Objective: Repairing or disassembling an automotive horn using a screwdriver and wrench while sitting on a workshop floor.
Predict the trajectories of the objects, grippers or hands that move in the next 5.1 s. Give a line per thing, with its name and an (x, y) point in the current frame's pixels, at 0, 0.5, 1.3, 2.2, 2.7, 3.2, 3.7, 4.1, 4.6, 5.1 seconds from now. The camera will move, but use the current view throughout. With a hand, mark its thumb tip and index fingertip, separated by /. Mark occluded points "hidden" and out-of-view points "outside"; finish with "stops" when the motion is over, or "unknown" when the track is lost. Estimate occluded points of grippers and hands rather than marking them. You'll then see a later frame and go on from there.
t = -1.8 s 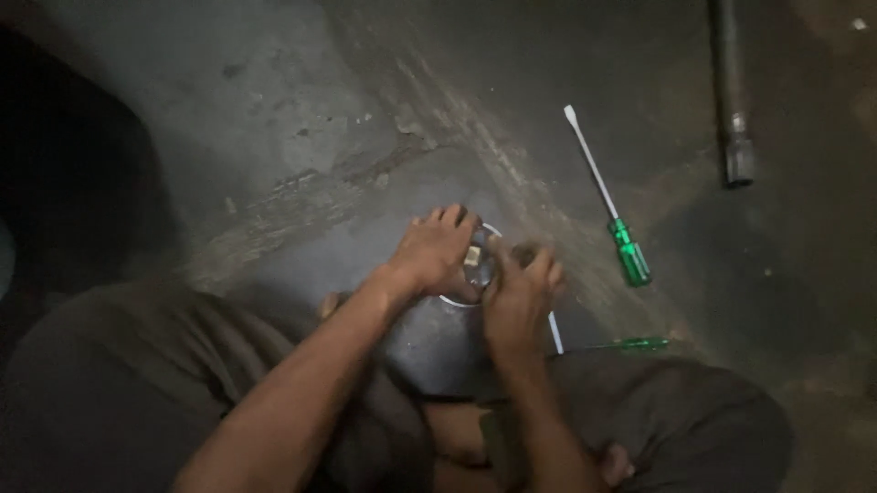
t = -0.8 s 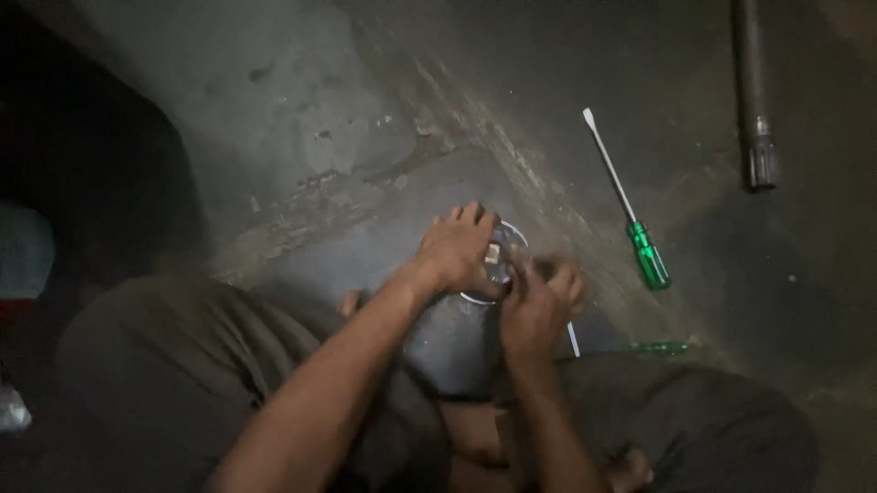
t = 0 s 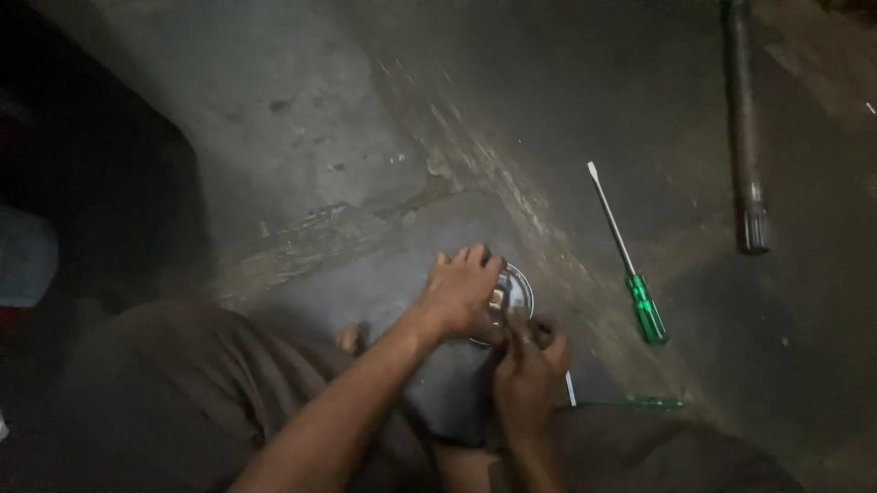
small brown piece of sandpaper: (519, 326) (522, 327) (542, 310) (526, 306) (536, 306) (541, 301) (544, 303) (546, 289) (536, 332) (537, 288)
left hand: (497, 339)/(494, 268) (504, 341)/(493, 267) (514, 336)/(502, 265) (500, 338)/(494, 265) (503, 341)/(494, 269) (507, 343)/(497, 264) (503, 346)/(507, 259) (505, 343)/(511, 264) (508, 325)/(507, 271) (505, 333)/(505, 264)
right hand: (512, 330)/(512, 303) (510, 328)/(514, 313) (535, 310)/(545, 298) (519, 309)/(529, 303) (522, 307)/(544, 305) (536, 306)/(555, 303) (535, 306)/(555, 307) (544, 285)/(557, 307) (528, 313)/(545, 317) (537, 288)/(546, 294)

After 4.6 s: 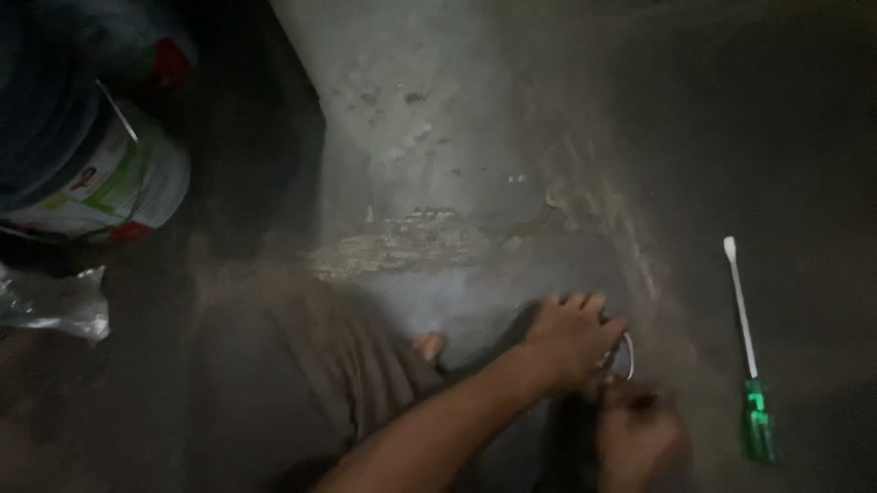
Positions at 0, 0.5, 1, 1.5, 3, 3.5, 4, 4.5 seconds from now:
round black horn with metal bracket and red wire: (598, 356) (586, 359) (595, 345) (590, 338) (591, 358) (583, 361) (584, 365) (593, 372)
small brown piece of sandpaper: (623, 393) (637, 347) (624, 387) (648, 340) (654, 377) (645, 335) (637, 310) (675, 356)
left hand: (603, 380)/(615, 322) (598, 387)/(615, 313) (592, 388)/(615, 307) (588, 394)/(617, 311) (504, 298)/(503, 301) (570, 337)/(554, 339) (569, 344)/(551, 326) (577, 327)/(564, 315)
right hand: (621, 371)/(636, 380) (637, 347)/(645, 356) (632, 361)/(643, 368) (645, 345)/(649, 348) (644, 376)/(650, 380) (625, 330)/(637, 330) (624, 304)/(635, 301) (656, 345)/(666, 345)

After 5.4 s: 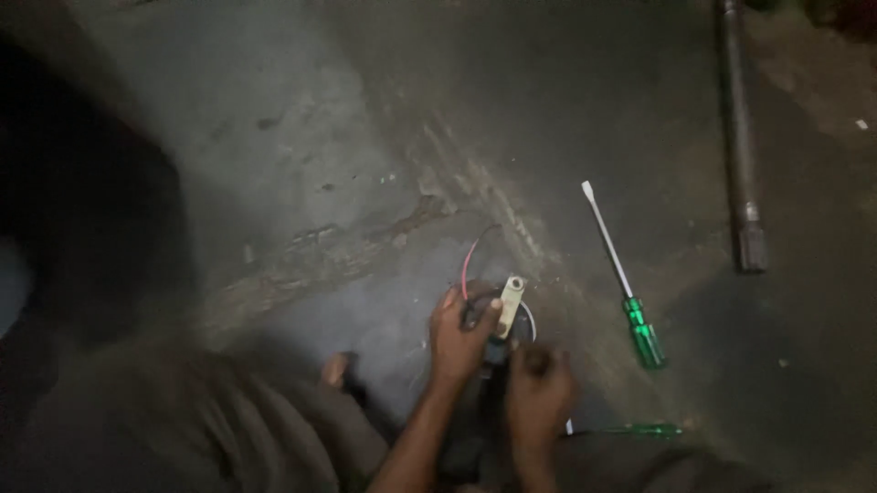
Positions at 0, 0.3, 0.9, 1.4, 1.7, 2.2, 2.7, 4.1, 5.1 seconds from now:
small silver wrench: (567, 418) (567, 418) (567, 418) hidden hidden hidden hidden (567, 402) (538, 337)
small brown piece of sandpaper: (532, 359) (537, 345) (542, 324) (549, 336) (537, 315) (528, 325) (532, 295) (572, 341) (572, 341)
left hand: (499, 301)/(489, 288) (498, 301)/(487, 287) (499, 298)/(490, 287) (498, 296)/(492, 285) (500, 298)/(494, 289) (501, 297)/(496, 286) (503, 298)/(496, 289) (555, 353)/(500, 275) (528, 352)/(512, 301)
right hand: (520, 336)/(535, 342) (519, 335)/(530, 341) (529, 322)/(542, 330) (532, 326)/(539, 326) (517, 313)/(526, 311) (520, 314)/(527, 313) (526, 294)/(534, 292) (564, 403)/(577, 390) (546, 332)/(546, 333)

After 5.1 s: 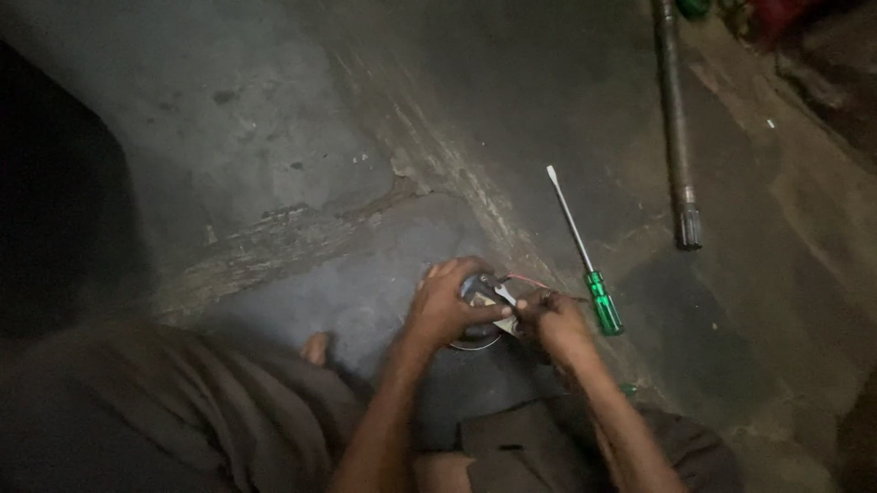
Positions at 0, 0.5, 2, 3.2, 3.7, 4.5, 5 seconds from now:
round black horn with metal bracket and red wire: (476, 312) (472, 321) (488, 324) stops
small silver wrench: (515, 303) (526, 304) (507, 349) (512, 346) (508, 357) (514, 357) (526, 348)
left hand: (508, 317)/(489, 272) (502, 326)/(504, 285) (494, 335)/(521, 299) (468, 354)/(512, 285) (466, 355)/(508, 284) (473, 359)/(509, 283) (470, 351)/(515, 288)
right hand: (519, 301)/(518, 303) (528, 307)/(518, 292) (512, 349)/(507, 338) (521, 351)/(520, 353) (513, 363)/(513, 374) (518, 369)/(522, 372) (532, 358)/(529, 348)

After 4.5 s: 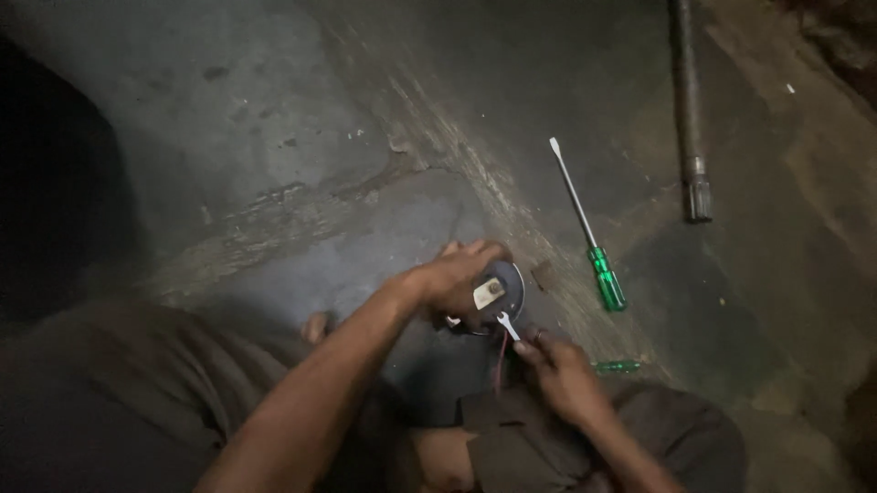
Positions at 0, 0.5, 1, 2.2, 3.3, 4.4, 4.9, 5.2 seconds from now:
round black horn with metal bracket and red wire: (489, 294) (490, 301) (497, 305) (508, 300) (507, 287) stops
small silver wrench: (517, 337) (528, 328) (556, 314) hidden (551, 312) hidden (538, 334) (566, 302)
left hand: (473, 339)/(512, 262) (470, 331)/(517, 267) (489, 337)/(524, 269) (496, 313)/(530, 266) (492, 326)/(527, 254) (502, 323)/(532, 257) stops
right hand: (520, 349)/(525, 352) (534, 338)/(531, 328) (585, 305)/(580, 309) (447, 289)/(450, 302) (599, 280)/(573, 304) (460, 304)/(467, 295) (553, 357)/(557, 372) (610, 270)/(604, 292)

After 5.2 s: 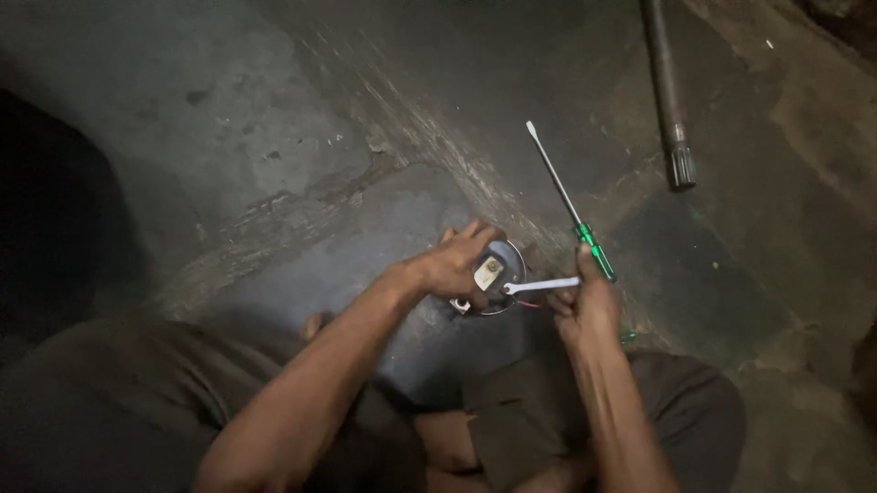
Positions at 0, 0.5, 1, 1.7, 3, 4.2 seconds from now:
round black horn with metal bracket and red wire: (489, 275) (493, 278) (494, 281) (496, 288) (465, 268) (431, 257)
small silver wrench: (545, 285) (511, 261) (496, 272) (533, 279) (581, 303) (565, 284)
small brown piece of sandpaper: (530, 255) (530, 255) (530, 255) (530, 255) (530, 255) (477, 272)
left hand: (482, 315)/(506, 239) (483, 312)/(499, 238) (477, 310)/(493, 263) (487, 331)/(509, 254) (462, 314)/(458, 231) (422, 300)/(443, 216)
right hand: (585, 249)/(581, 271) (509, 197)/(506, 223) (465, 224)/(470, 223) (549, 247)/(558, 256) (598, 269)/(578, 273) (479, 276)/(477, 265)

